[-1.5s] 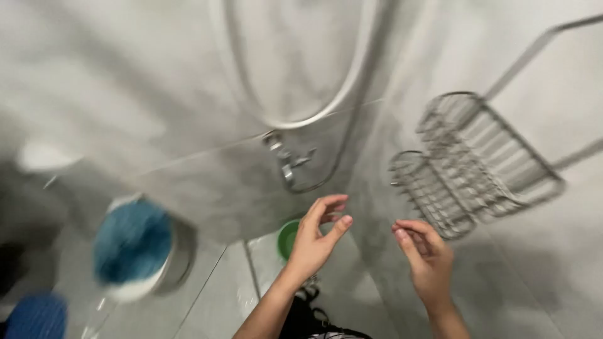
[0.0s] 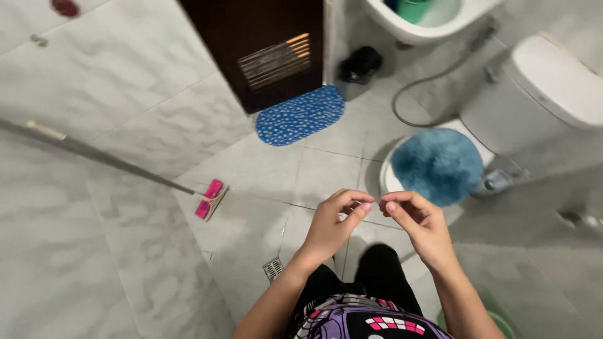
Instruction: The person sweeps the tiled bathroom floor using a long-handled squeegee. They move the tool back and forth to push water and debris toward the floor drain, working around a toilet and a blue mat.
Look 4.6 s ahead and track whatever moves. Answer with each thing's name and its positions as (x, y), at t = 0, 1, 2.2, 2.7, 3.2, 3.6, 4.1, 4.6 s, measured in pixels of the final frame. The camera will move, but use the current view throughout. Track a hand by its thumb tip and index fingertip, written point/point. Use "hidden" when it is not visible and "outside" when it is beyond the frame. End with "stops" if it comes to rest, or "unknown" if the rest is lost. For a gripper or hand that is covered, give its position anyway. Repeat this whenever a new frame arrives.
long-handled cream squeegee: (132, 169) (132, 169) (124, 155) (140, 139) (241, 112) (331, 111) (391, 119) (363, 139)
left hand: (369, 205)/(373, 201) (177, 125)/(185, 124) (38, 134)/(37, 132) (86, 128)/(88, 129) (211, 86)/(217, 77) (323, 62)/(325, 54) (352, 60)/(365, 41) (374, 75)/(369, 82)
right hand: (388, 204)/(384, 198) (216, 94)/(214, 94) (61, 136)/(63, 132) (81, 108)/(81, 107) (188, 56)/(202, 35) (314, 84)/(324, 88) (377, 59)/(380, 56) (376, 46)/(379, 45)

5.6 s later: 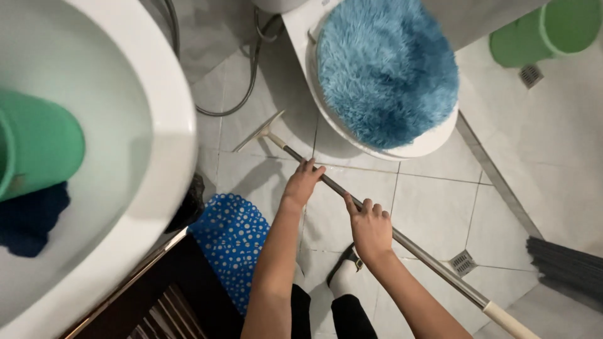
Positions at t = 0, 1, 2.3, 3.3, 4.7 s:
long-handled cream squeegee: (386, 229) (323, 191) (344, 240) (288, 229) (284, 228)
left hand: (318, 178)/(324, 169) (293, 156)/(293, 149) (294, 193)/(283, 191) (264, 186)/(256, 179) (229, 184)/(225, 176)
right hand: (360, 213)/(346, 195) (310, 178)/(299, 157) (308, 215)/(290, 196) (279, 224)/(274, 203) (256, 206)/(242, 185)

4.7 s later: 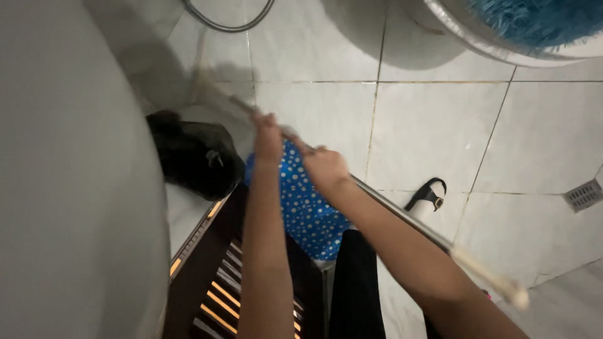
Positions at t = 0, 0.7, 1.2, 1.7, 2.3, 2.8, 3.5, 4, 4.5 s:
long-handled cream squeegee: (353, 179) (440, 219) (410, 210) (441, 209) (517, 242) (579, 260) (546, 254) outside outside
left hand: (274, 124)/(267, 114) (331, 181)/(315, 163) (325, 138)/(313, 120) (405, 173)/(400, 162) (423, 149)/(397, 130) (540, 231)/(539, 219) (428, 187)/(424, 179) (551, 264)/(549, 249) (466, 231)/(466, 219)
right hand: (317, 159)/(295, 132) (398, 190)/(372, 164) (360, 180)/(329, 152) (434, 211)/(423, 187) (463, 201)/(443, 172) outside/(597, 257) (513, 238)/(491, 214) outside (573, 291)/(540, 262)

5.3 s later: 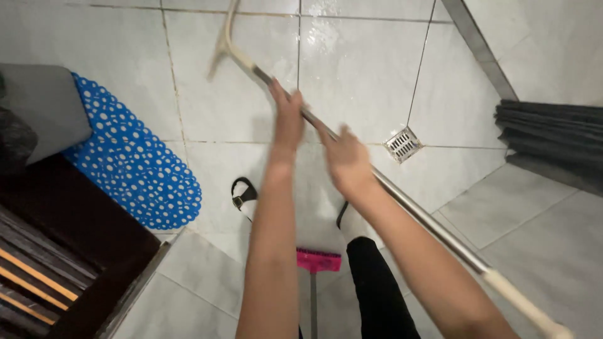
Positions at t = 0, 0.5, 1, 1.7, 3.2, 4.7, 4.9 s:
long-handled cream squeegee: (377, 175) (439, 232) (414, 160) (501, 219) outside (455, 200) (485, 239)
left hand: (301, 93)/(273, 80) (411, 207)/(420, 192) (344, 75)/(341, 68) (466, 184)/(467, 178) outside (422, 169)/(424, 157) (450, 214)/(454, 203)
right hand: (338, 152)/(315, 119) (454, 254)/(436, 223) (378, 116)/(362, 86) (510, 234)/(506, 204) outside (471, 187)/(464, 161) (502, 234)/(493, 208)

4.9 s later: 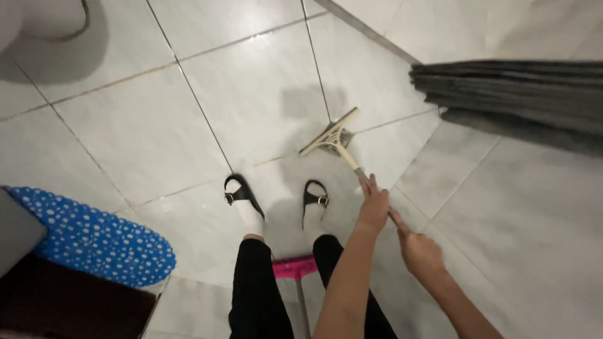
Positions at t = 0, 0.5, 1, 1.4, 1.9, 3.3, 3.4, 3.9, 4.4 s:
long-handled cream squeegee: (405, 234) (351, 239) (422, 236) (306, 268) (250, 248) (324, 196) (334, 199) (355, 222) (381, 224)
left hand: (382, 209)/(383, 198) (290, 193)/(286, 182) (389, 207)/(386, 188) (245, 216)/(237, 216) (166, 233)/(154, 238) (293, 160)/(288, 153) (306, 165)/(300, 157) (292, 177)/(279, 162) (350, 189)/(342, 176)
right hand: (403, 236)/(394, 211) (311, 217)/(296, 196) (404, 245)/(386, 216) (273, 261)/(249, 239) (163, 264)/(156, 262) (294, 201)/(276, 181) (309, 206)/(291, 185) (325, 216)/(319, 203) (362, 227)/(346, 205)

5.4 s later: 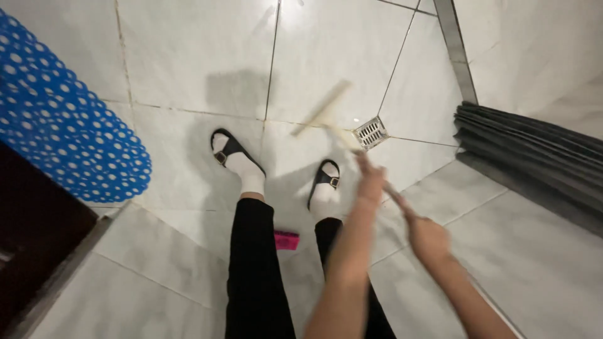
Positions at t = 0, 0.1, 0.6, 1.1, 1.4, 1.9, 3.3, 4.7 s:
long-handled cream squeegee: (419, 228) (443, 232) (355, 162) (402, 191) (434, 239) (363, 178) (141, 173) outside
left hand: (373, 176)/(376, 166) (404, 184)/(407, 175) (320, 109)/(310, 88) (389, 155)/(369, 138) (415, 208)/(407, 195) (308, 109)/(285, 96) (130, 154)/(105, 141) outside
right hand: (408, 218)/(396, 195) (431, 225)/(420, 205) (332, 139)/(323, 113) (387, 182)/(388, 168) (423, 234)/(425, 212) (328, 152)/(316, 123) (131, 200)/(97, 158) outside

